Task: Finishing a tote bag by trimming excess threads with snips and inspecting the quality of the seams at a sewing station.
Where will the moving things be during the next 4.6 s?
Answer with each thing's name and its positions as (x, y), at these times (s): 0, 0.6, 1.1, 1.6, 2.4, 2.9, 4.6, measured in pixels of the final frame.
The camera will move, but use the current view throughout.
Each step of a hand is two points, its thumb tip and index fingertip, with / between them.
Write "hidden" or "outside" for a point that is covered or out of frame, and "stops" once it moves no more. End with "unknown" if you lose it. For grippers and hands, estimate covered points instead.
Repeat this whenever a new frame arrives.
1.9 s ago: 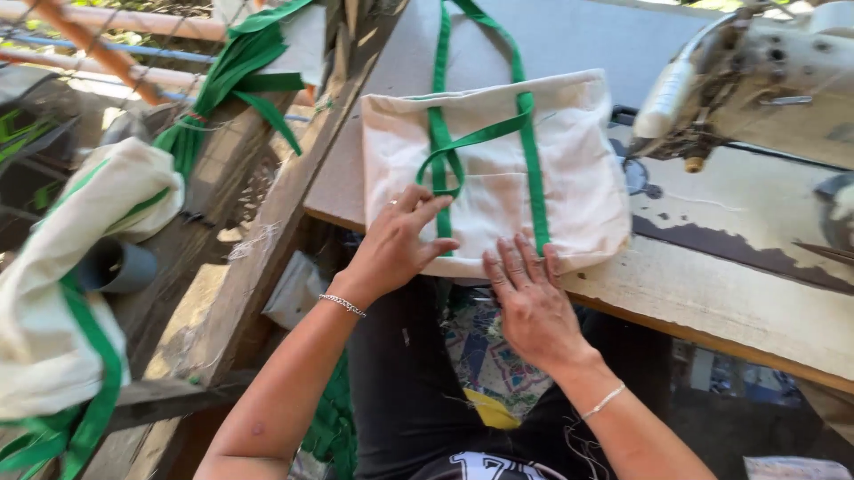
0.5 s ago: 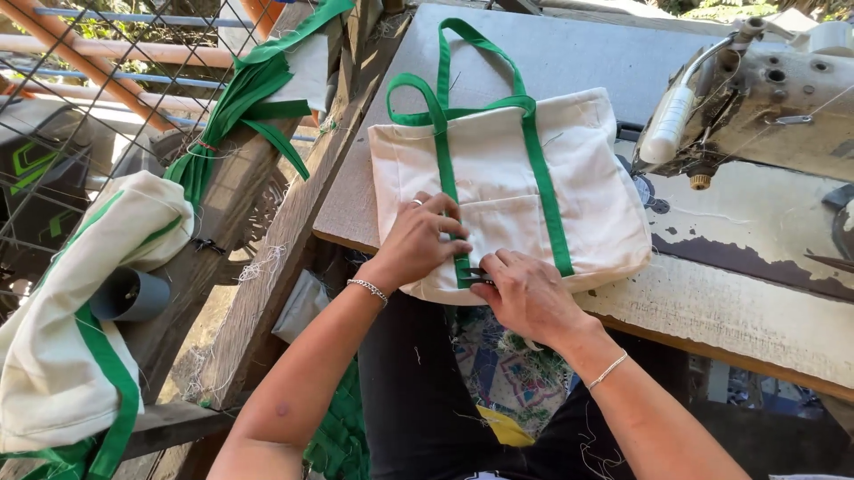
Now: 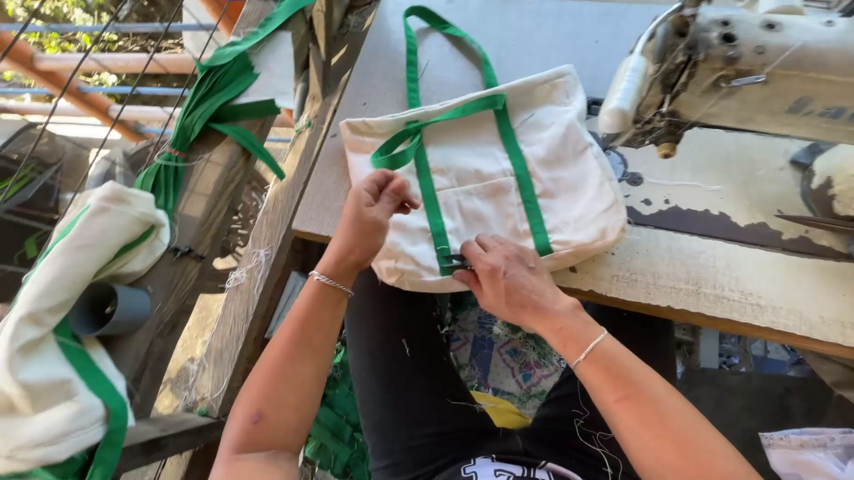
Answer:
cream tote bag with green handles: (483, 180) (479, 183) (481, 181) (483, 184) (476, 187) (475, 188) (508, 189)
blue-handled thread snips: (458, 261) (458, 264) (462, 262) (460, 265) (458, 261) (458, 261) (485, 273)
left hand: (405, 192)/(411, 198) (445, 231)/(440, 220) (411, 185)/(420, 191) (394, 172)/(404, 169) (393, 278)/(392, 283) (342, 267)/(349, 270) (99, 198)/(109, 225)
right hand: (457, 276)/(468, 267) (460, 279)/(469, 263) (458, 277)/(468, 263) (459, 277)/(468, 264) (446, 296)/(465, 259) (440, 297)/(464, 260) (466, 306)/(500, 277)

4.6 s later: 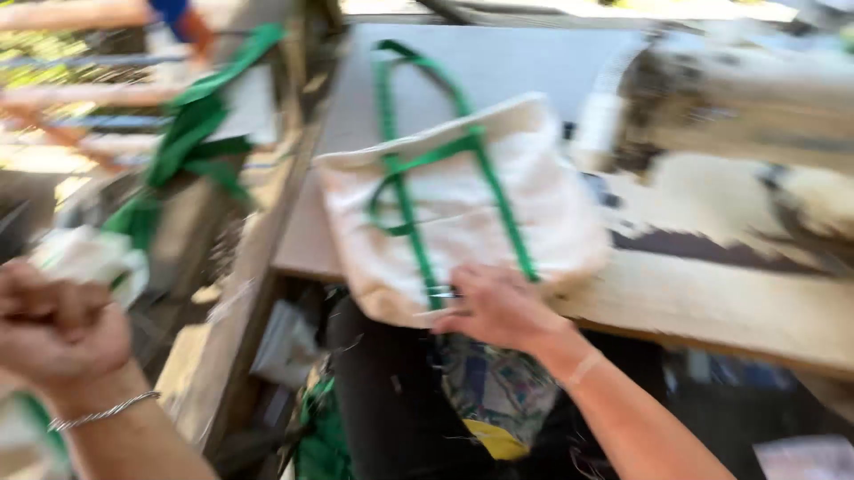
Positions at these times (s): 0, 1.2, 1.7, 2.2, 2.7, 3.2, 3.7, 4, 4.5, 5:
cream tote bag with green handles: (456, 211) (419, 214) (423, 217) (425, 215) (429, 211) (428, 221) (432, 230) (433, 234) (438, 278) (438, 271)
blue-handled thread snips: (447, 296) (415, 290) (416, 292) (417, 293) (418, 295) (415, 305) (388, 291) (388, 296) (486, 254) (426, 360)
left hand: (11, 285)/(27, 314) (5, 205)/(22, 205) (272, 170)/(284, 172) (361, 212)/(381, 210) (354, 172)/(354, 157) (344, 154)/(333, 153) (349, 164)/(340, 142) (352, 158)/(342, 136) (331, 248)/(319, 229) (338, 286)/(325, 266)
right hand: (433, 332)/(462, 298) (401, 321)/(420, 289) (404, 326)/(424, 294) (406, 325)/(424, 296) (407, 325)/(429, 299) (414, 342)/(390, 280) (395, 289)/(367, 263) (393, 293)/(365, 268) (482, 256)/(463, 231) (419, 342)/(410, 327)

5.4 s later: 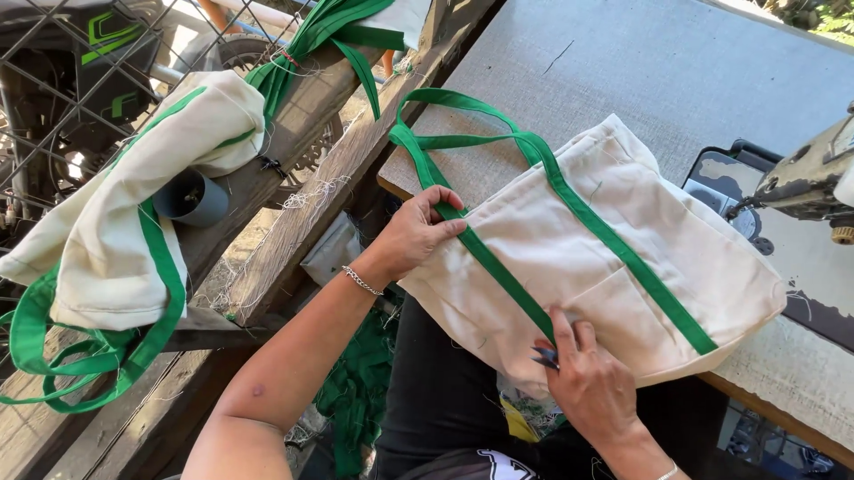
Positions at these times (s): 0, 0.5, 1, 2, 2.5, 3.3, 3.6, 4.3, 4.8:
cream tote bag with green handles: (590, 261) (595, 260) (661, 284) (669, 287) (652, 284) (661, 289) stops
blue-handled thread snips: (546, 357) hidden hidden hidden (725, 328) (627, 246) (621, 242) (615, 244) (632, 199)
left hand: (468, 223)/(461, 213) (459, 265)/(469, 224) (529, 304)/(517, 262) (531, 273)/(547, 267) (536, 245)/(525, 203) (597, 226)/(593, 221) (613, 213)/(603, 207) (576, 95)/(574, 91) (573, 188)/(568, 172)
right hand: (536, 348)/(555, 305) (633, 368)/(629, 384) (773, 346)/(815, 360) (826, 341)/(823, 330) (728, 332)/(732, 290) (612, 263)/(631, 239) (612, 258)/(628, 243) (615, 259)/(623, 245) (613, 207)/(632, 196)

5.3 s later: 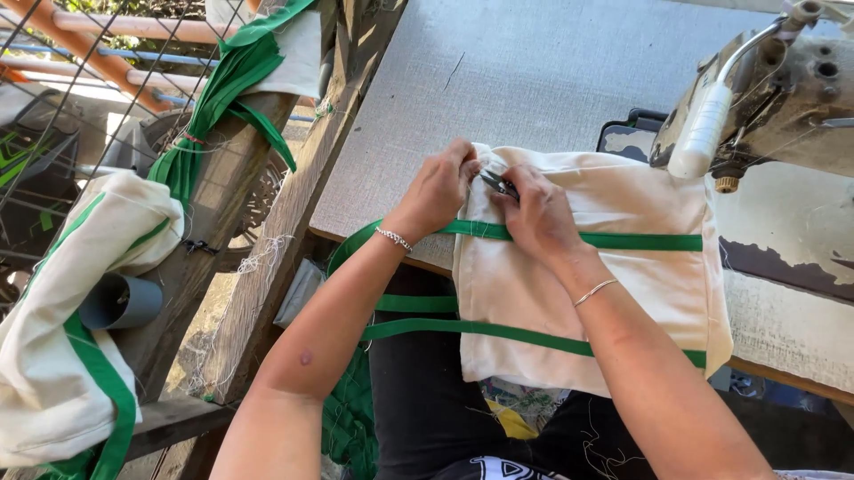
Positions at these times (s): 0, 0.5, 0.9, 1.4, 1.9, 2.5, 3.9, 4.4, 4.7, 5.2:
cream tote bag with green handles: (590, 267) (592, 272) (590, 271) (605, 281) (600, 296) (604, 291) (482, 152) (473, 184) (465, 178) (458, 187)
blue-handled thread snips: (499, 184) (490, 204) (488, 204) (537, 194) (526, 282) (523, 276) (480, 308) (611, 277) (670, 278) hidden
left hand: (475, 161)/(475, 166) (491, 162)/(485, 167) (467, 91)/(471, 98) (494, 223)/(516, 214) (484, 271)/(481, 283) (501, 287)/(493, 300) (535, 22)/(539, 18) (551, 204)/(569, 180) (552, 245)/(561, 212) (540, 286)/(555, 280)
right hand: (492, 195)/(502, 180) (491, 215)/(494, 197) (489, 218)/(489, 195) (512, 203)/(529, 187) (517, 291)/(525, 276) (523, 288)/(525, 279) (462, 327)/(467, 302) (575, 271)/(597, 265) (639, 268)/(634, 288) (640, 253)/(690, 234)

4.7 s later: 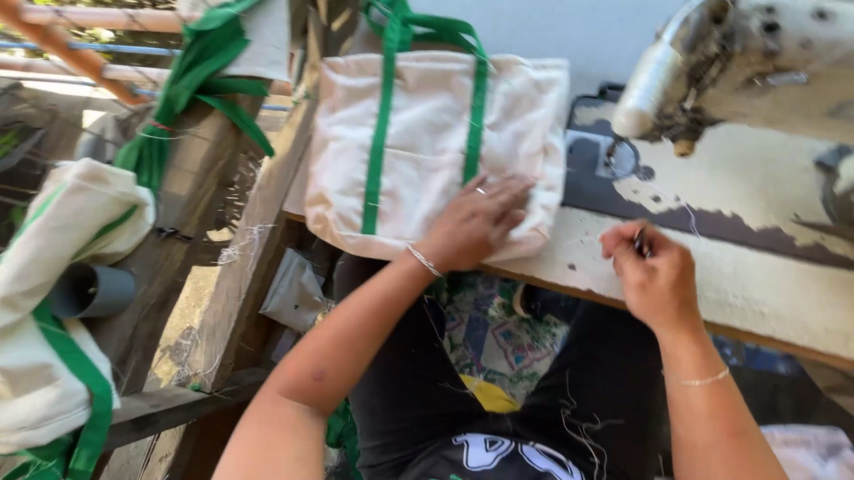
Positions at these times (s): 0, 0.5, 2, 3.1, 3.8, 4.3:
cream tote bag with green handles: (438, 153) (430, 162) (395, 200) (392, 231) (391, 239) (403, 239)
blue-handled thread snips: (640, 243) hidden (743, 210) stops
left hand: (526, 217)/(534, 183) (515, 257)/(530, 251) (488, 189)/(490, 154) (473, 305)/(511, 297) (460, 311)/(479, 308) (485, 299)/(497, 302)
right hand: (611, 235)/(607, 255) (614, 221)/(662, 201) (537, 228)/(537, 219) (492, 353)/(482, 335) (478, 350)/(502, 341) (553, 273)/(563, 292)

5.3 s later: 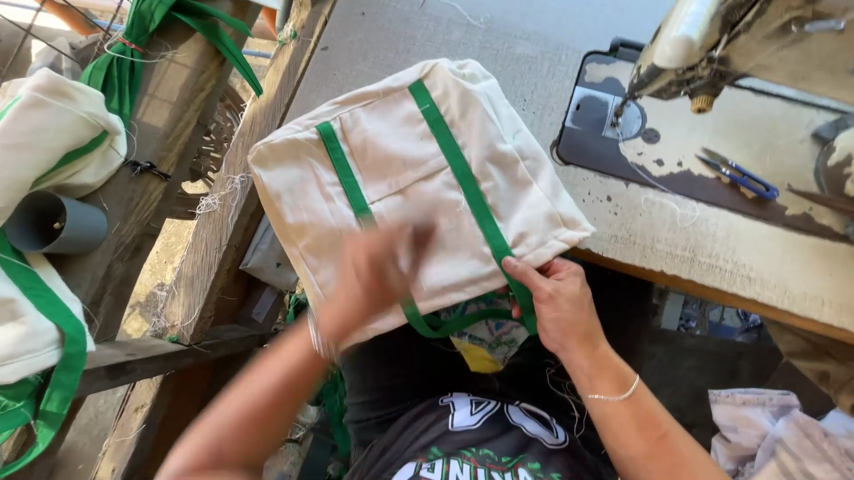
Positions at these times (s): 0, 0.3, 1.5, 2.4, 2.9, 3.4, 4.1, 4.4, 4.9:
cream tote bag with green handles: (416, 197) (441, 217) (408, 121) (418, 111) (415, 115) (414, 113) (497, 74) (505, 69) (510, 61)
left hand: (424, 240)/(422, 245) (416, 99)/(396, 98) (371, 121)/(393, 92) (473, 103)/(461, 44) (525, 193)/(519, 179) (479, 219)/(504, 193) (567, 181)/(593, 158) (576, 174)/(601, 153) (586, 166)/(599, 138)
right hand: (500, 262)/(508, 276) (517, 276)/(521, 283) (507, 183)/(501, 185) (515, 187)/(497, 167) (524, 194)/(507, 182) (528, 203)/(530, 208) (637, 115)/(657, 105) (629, 128)/(634, 132) (619, 145)/(617, 139)

